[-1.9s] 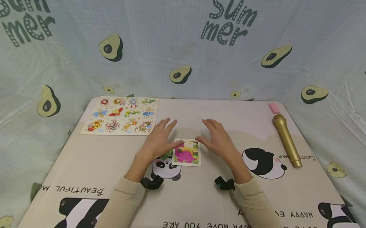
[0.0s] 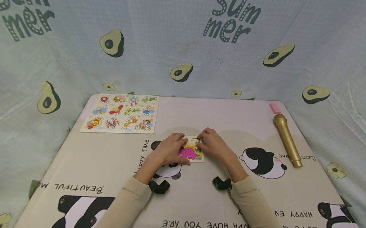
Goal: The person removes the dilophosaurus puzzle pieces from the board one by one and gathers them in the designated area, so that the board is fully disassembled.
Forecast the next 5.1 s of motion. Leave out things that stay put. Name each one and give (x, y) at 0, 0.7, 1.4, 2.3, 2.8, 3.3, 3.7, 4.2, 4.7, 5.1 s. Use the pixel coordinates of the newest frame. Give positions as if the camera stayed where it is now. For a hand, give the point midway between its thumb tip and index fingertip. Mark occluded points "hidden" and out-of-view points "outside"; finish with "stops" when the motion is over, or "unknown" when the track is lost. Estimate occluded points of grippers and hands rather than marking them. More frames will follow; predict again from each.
cream jigsaw corner piece with dark green patch: (196, 141) (196, 141) (196, 141) (197, 142) (196, 141) (197, 138) (200, 136) (207, 133) (218, 130) (228, 128)
right hand: (195, 143) (195, 143) (195, 143) (195, 142) (194, 141) (197, 137) (200, 134) (207, 131) (218, 128) (228, 126)

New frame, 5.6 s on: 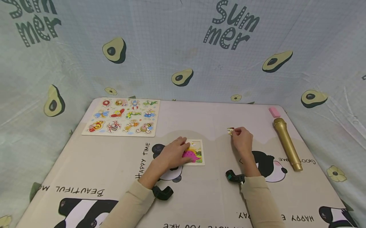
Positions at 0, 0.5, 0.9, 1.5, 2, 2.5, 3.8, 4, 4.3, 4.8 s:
right hand: (232, 131) (234, 132) (235, 131) (225, 127) (215, 128) (205, 132) (197, 139) (197, 139) (197, 139) (196, 142)

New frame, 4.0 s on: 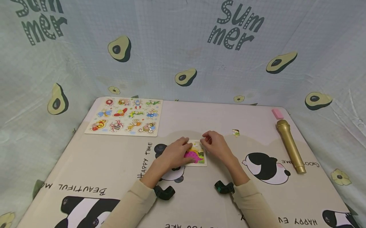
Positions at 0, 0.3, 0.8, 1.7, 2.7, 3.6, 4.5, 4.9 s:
right hand: (200, 139) (199, 139) (198, 142) (194, 147) (194, 147) (194, 147) (194, 143) (193, 144)

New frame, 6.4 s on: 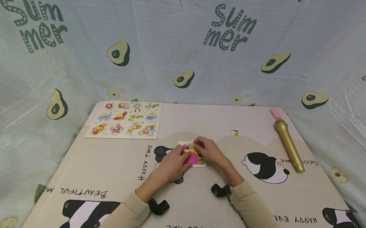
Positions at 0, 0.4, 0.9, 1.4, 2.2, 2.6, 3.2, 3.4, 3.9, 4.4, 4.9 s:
cream jigsaw edge piece with pink tab: (191, 146) (191, 146) (191, 146) (192, 145) (192, 145) (195, 140) (211, 133) (216, 133) (221, 133) stops
right hand: (191, 146) (191, 147) (191, 147) (192, 145) (193, 143) (197, 138) (213, 132) (218, 131) (224, 132) (226, 131) (226, 128)

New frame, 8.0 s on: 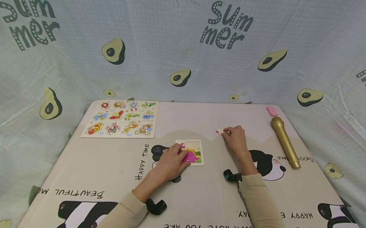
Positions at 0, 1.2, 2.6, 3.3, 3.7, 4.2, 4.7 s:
left hand: (187, 157) (186, 158) (178, 160) stops
right hand: (221, 133) (204, 130) (182, 149) stops

